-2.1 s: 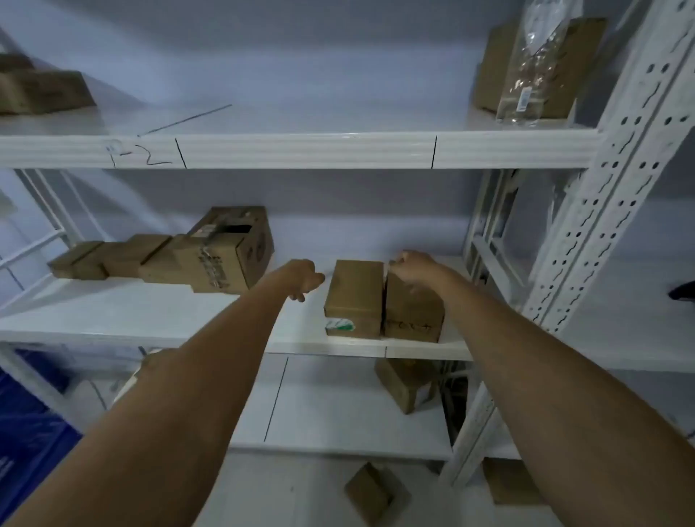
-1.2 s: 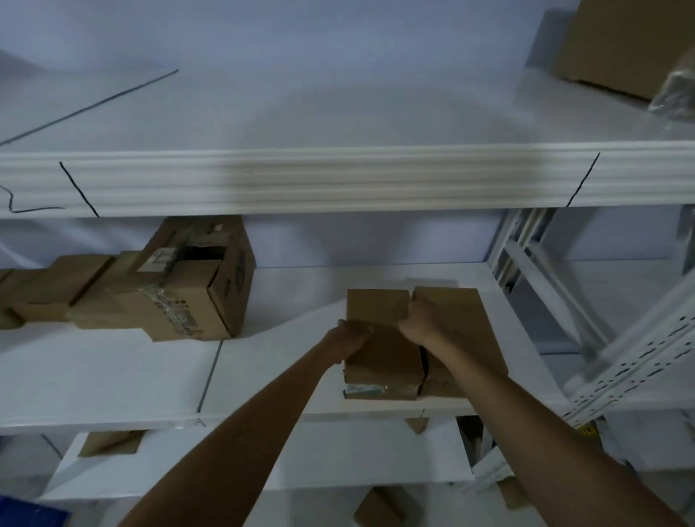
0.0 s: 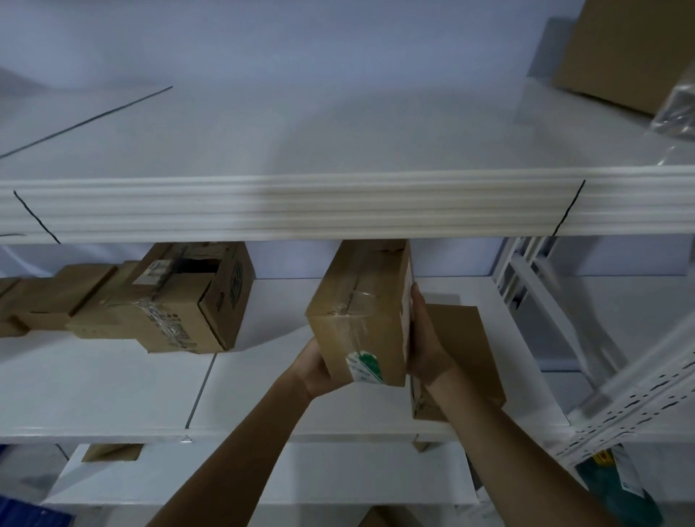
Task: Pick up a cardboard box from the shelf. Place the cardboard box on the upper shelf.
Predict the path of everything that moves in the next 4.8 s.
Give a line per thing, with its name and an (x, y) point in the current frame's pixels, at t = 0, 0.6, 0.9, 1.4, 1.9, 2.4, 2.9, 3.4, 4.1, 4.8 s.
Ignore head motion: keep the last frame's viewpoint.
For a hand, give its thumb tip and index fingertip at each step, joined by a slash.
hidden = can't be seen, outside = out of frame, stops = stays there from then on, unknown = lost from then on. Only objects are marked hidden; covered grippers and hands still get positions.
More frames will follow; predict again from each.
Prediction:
cardboard box with green-striped tape: (364, 311) (362, 328) (349, 323) (350, 322) (347, 329) (256, 394) outside outside outside outside
left hand: (352, 327)/(375, 335) (334, 322)/(331, 318) (325, 320)/(329, 317) (323, 320)/(328, 314) (323, 329)/(325, 323) (218, 412)/(218, 390) outside unknown
right hand: (405, 285)/(363, 298) (364, 300)/(364, 305) (377, 304)/(374, 305) (379, 307)/(376, 305) (377, 318)/(377, 313) (283, 380)/(286, 352) outside outside outside outside

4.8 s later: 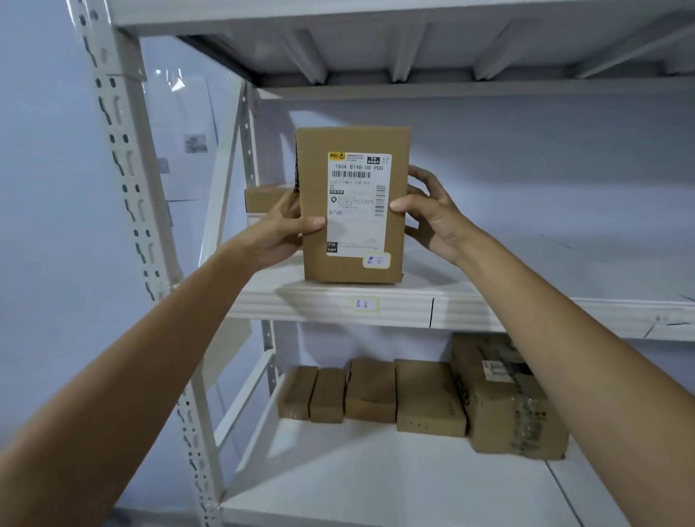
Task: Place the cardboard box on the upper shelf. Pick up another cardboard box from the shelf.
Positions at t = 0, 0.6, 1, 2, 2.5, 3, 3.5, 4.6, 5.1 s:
cardboard box with green-striped tape: (353, 204) (356, 214) (356, 213) (418, 231) stops
left hand: (332, 236)/(325, 199) (337, 243)/(331, 203) (329, 231)/(314, 194) outside/(693, 454) outside outside outside outside outside
right hand: (390, 209)/(397, 174) (392, 218)/(401, 182) (408, 213)/(418, 186) outside outside outside outside outside outside

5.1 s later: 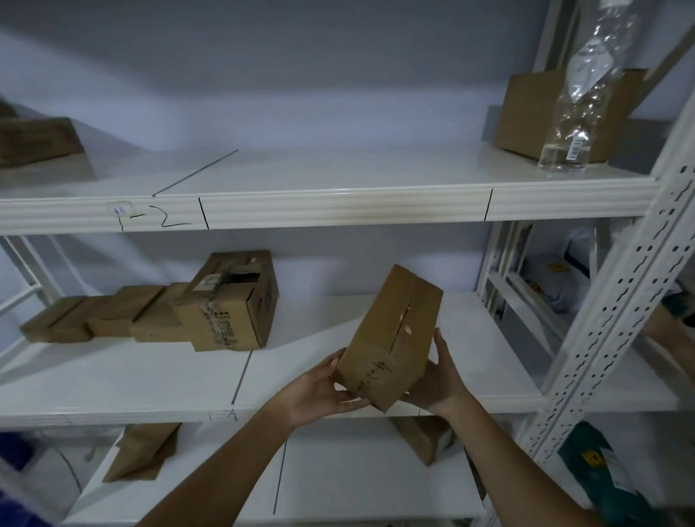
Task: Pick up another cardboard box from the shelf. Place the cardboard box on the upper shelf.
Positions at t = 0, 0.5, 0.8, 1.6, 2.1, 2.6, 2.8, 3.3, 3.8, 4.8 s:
brown cardboard box with white label: (390, 337) (396, 331) (387, 328) (366, 321) (339, 326) (191, 351) (94, 360) outside (74, 89) (113, 121)
left hand: (348, 365)/(360, 358) (348, 316)/(361, 336) (375, 333)/(365, 338) (343, 333)/(345, 335) (311, 339)/(316, 340) (144, 384)/(166, 367) (1, 418)/(65, 369) outside (6, 115)/(61, 102) (83, 154)/(95, 126)
right hand: (427, 329)/(391, 344) (414, 315)/(402, 320) (394, 317)/(404, 309) (390, 317)/(390, 307) (361, 321)/(364, 307) (218, 344)/(235, 313) (114, 350)/(153, 303) (11, 118)/(62, 85) (114, 97)/(136, 57) (116, 127)/(151, 90)

